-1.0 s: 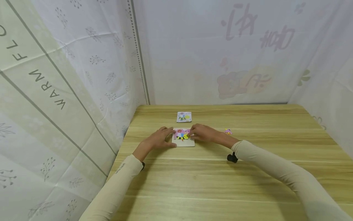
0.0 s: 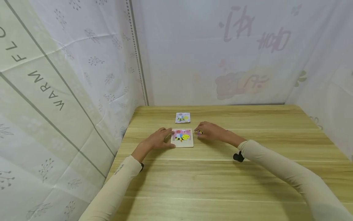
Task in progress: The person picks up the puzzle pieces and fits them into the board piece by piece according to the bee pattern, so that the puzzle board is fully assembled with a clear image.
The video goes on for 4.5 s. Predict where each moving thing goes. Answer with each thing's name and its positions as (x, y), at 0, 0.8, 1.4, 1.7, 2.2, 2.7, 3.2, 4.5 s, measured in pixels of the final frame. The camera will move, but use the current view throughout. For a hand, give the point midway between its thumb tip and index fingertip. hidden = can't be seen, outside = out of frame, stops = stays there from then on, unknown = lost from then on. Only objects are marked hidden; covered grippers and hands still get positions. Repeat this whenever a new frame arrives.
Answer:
pink puzzle piece: (197, 133) (195, 133) (182, 135) (178, 139) (175, 141) stops
right hand: (193, 135) (191, 134) (180, 138) (175, 142) (171, 144) stops

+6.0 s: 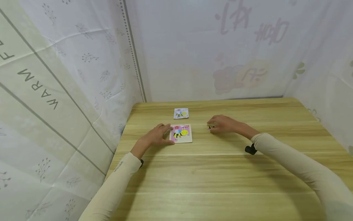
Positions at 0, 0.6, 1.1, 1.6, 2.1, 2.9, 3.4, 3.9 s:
pink puzzle piece with black bee stripes: (211, 127) (210, 130) (202, 132) (191, 132) (181, 136) (179, 137) stops
right hand: (206, 128) (207, 131) (199, 133) (187, 133) (178, 138) (175, 140) (176, 140) (180, 140)

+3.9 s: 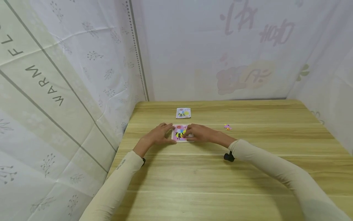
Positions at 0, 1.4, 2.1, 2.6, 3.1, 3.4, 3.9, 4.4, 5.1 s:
pink puzzle piece with orange-yellow spot: (228, 128) (228, 128) (228, 128) (233, 129) (231, 129) (225, 130) (215, 131) (207, 132) (194, 136)
right hand: (182, 140) (206, 132) (220, 129) (227, 130) (227, 131) (221, 131) (210, 132) (202, 134) (190, 137)

